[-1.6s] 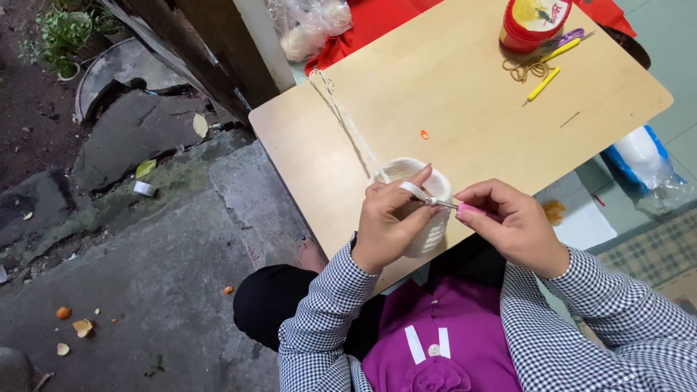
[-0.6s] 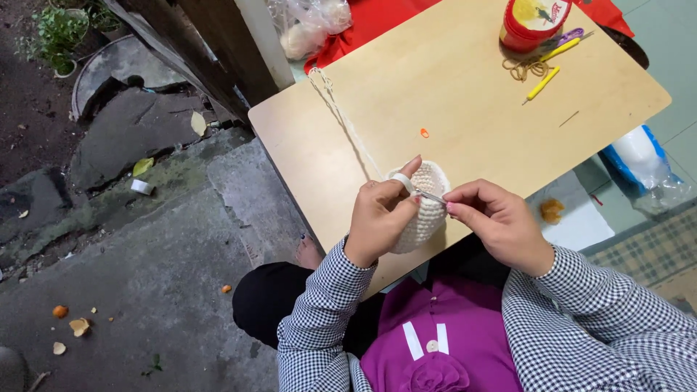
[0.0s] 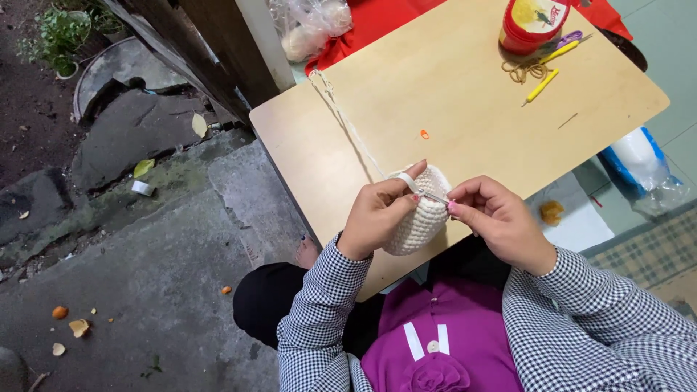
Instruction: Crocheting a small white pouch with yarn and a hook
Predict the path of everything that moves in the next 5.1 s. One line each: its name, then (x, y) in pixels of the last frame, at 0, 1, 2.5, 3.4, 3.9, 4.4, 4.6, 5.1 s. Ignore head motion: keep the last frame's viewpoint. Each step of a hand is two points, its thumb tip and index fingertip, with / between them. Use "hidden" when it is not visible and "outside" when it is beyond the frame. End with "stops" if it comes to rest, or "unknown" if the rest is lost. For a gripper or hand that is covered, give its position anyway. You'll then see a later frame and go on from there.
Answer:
white crocheted pouch: (418, 212) (425, 217) (424, 236) (427, 230) (406, 210) (400, 200) (405, 202) (412, 198)
pink-handled crochet hook: (450, 204) (460, 201) (471, 216) (458, 211) (471, 209) (449, 211) (453, 209) (464, 222)
left hand: (415, 201)/(427, 192) (423, 206)/(429, 211) (439, 226)/(432, 225) (429, 224)/(429, 219) (426, 216)/(436, 179) (446, 212)/(442, 198) (436, 221)/(428, 211) (434, 226)/(435, 219)
right hand: (451, 206)/(450, 193) (464, 205)/(460, 198) (477, 219)/(470, 214) (470, 215)/(448, 208) (483, 214)/(446, 206) (450, 210)/(457, 201) (454, 214)/(456, 203) (477, 223)/(461, 215)

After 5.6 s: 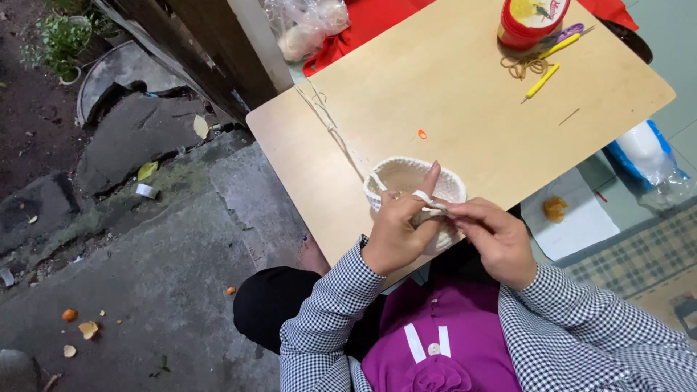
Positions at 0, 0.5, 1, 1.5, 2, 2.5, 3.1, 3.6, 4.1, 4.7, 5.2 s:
white crocheted pouch: (415, 198) (420, 208) (414, 200) (423, 222) (423, 222) (430, 216) (407, 205) (411, 205) (420, 202) (432, 217) (430, 231)
pink-handled crochet hook: (451, 215) (470, 212) (461, 209) (477, 214) (483, 229) (463, 222) (481, 217) (457, 213) (474, 225) (469, 212) (483, 219)
left hand: (439, 217)/(447, 205) (441, 231)/(439, 217) (441, 217)/(444, 205) (435, 238)/(419, 230) (432, 241)/(437, 238) (440, 231)/(445, 223) (439, 218)/(449, 190) (445, 226)/(433, 216) (439, 227)/(443, 223) (448, 231)/(451, 217) (429, 243)/(420, 234)
right hand: (456, 222)/(446, 208) (473, 216)/(470, 209) (462, 216)/(469, 205) (499, 221)/(485, 213) (491, 232)/(477, 220) (497, 221)/(464, 218) (495, 218)/(457, 210) (460, 215)/(459, 208) (484, 226)/(467, 214) (479, 214)/(470, 208) (499, 221)/(487, 219)

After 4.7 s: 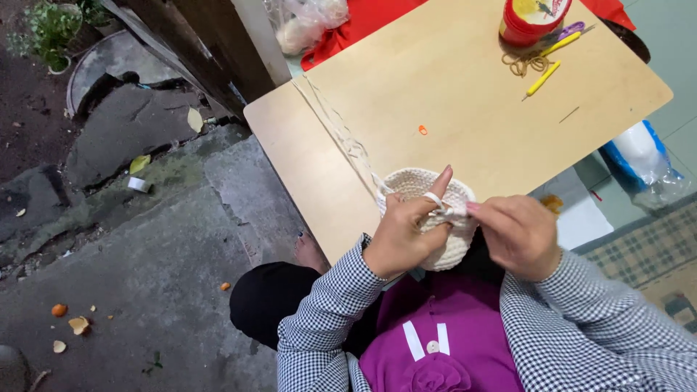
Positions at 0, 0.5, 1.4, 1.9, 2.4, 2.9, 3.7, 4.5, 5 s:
white crocheted pouch: (431, 216) (429, 229) (418, 217) (408, 203) (407, 197) (418, 211) (425, 216) (427, 230) (420, 216)
pink-handled crochet hook: (468, 210) (483, 217) (481, 220) (481, 221) (453, 206) (479, 215) (457, 215) (482, 229) (481, 218)
left hand: (447, 229)/(450, 216) (428, 242)/(419, 232) (434, 227)/(449, 200) (438, 223)/(452, 198) (443, 212)/(441, 194) (429, 220)/(431, 209) (447, 229)/(451, 215) (436, 243)/(463, 222) (436, 226)/(447, 192)
right hand: (478, 213)/(470, 206) (499, 220)/(487, 217) (494, 224)/(458, 219) (499, 217)/(453, 211) (460, 209)/(460, 198) (498, 220)/(483, 218) (472, 219)/(457, 211) (491, 232)/(474, 217) (490, 219)/(458, 217)

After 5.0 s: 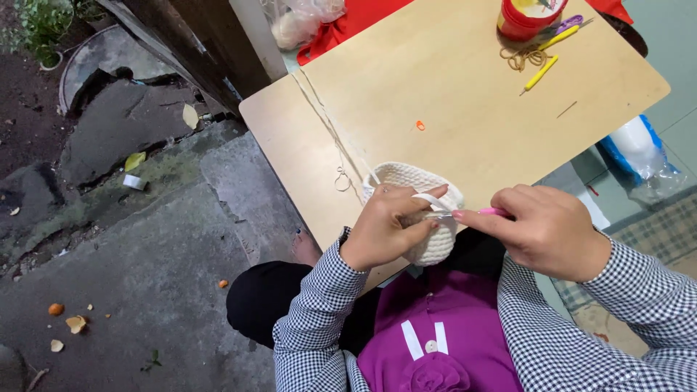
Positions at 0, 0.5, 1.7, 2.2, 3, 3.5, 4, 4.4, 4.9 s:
white crocheted pouch: (418, 211) (401, 194) (418, 200) (420, 206) (421, 222) (420, 227) (420, 219) (403, 202) (403, 194)
pink-handled crochet hook: (479, 212) (457, 206) (454, 213) (456, 218) (475, 207) (480, 223) (478, 212) (476, 211) (451, 204)
left hand: (434, 221)/(445, 187) (441, 213)/(454, 191) (445, 217)/(450, 199) (440, 217)/(444, 207) (438, 230)/(437, 216) (439, 236)/(439, 229) (434, 227)/(446, 198) (432, 216)/(447, 187) (439, 215)/(432, 205)
right hand: (489, 214)/(457, 211) (469, 213)/(447, 205) (458, 220)/(448, 206) (462, 221)/(462, 186) (483, 207)/(476, 205) (487, 226)/(473, 213) (505, 217)/(455, 214) (493, 210)/(447, 204) (455, 208)/(464, 196)

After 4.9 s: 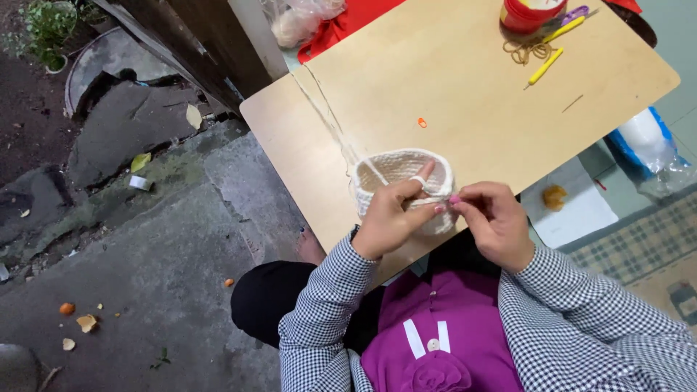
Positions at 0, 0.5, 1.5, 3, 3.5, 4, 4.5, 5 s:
white crocheted pouch: (404, 192) (416, 193) (430, 213) (427, 225) (418, 217) (400, 196) (409, 198) (424, 200)
pink-handled crochet hook: (453, 200) (478, 217) (473, 213) (484, 223) (480, 207) (471, 205) (452, 207) (472, 219)
left hand: (441, 212)/(434, 202) (435, 217)/(434, 219) (445, 217)/(449, 195) (447, 235)/(461, 219) (436, 219)/(446, 191) (432, 208)/(446, 183) (441, 219)/(436, 208) (434, 222)/(453, 193)
right hand: (458, 205)/(466, 192) (480, 216)/(464, 193) (479, 214)/(482, 193) (493, 227)/(472, 208) (496, 204)/(454, 206) (476, 212)/(449, 200) (456, 213)/(455, 202) (477, 225)/(460, 206)

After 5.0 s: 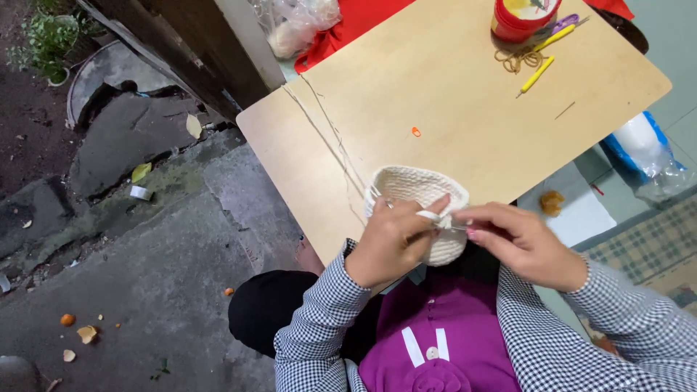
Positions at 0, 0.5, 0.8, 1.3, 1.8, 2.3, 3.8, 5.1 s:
white crocheted pouch: (419, 210) (425, 221) (427, 230) (419, 240) (423, 230) (412, 217) (416, 204) (429, 235)
left hand: (429, 231)/(448, 203) (444, 237)/(445, 223) (436, 248)/(441, 227) (412, 250)/(402, 232) (447, 249)/(463, 212) (435, 231)/(447, 203) (449, 223)/(447, 215) (455, 244)/(434, 244)
right hand: (472, 234)/(455, 216) (465, 221)/(458, 211) (474, 220)/(470, 217) (489, 227)/(486, 229) (471, 232)/(450, 222) (485, 224)/(452, 221) (462, 224)/(456, 208) (481, 228)/(456, 218)

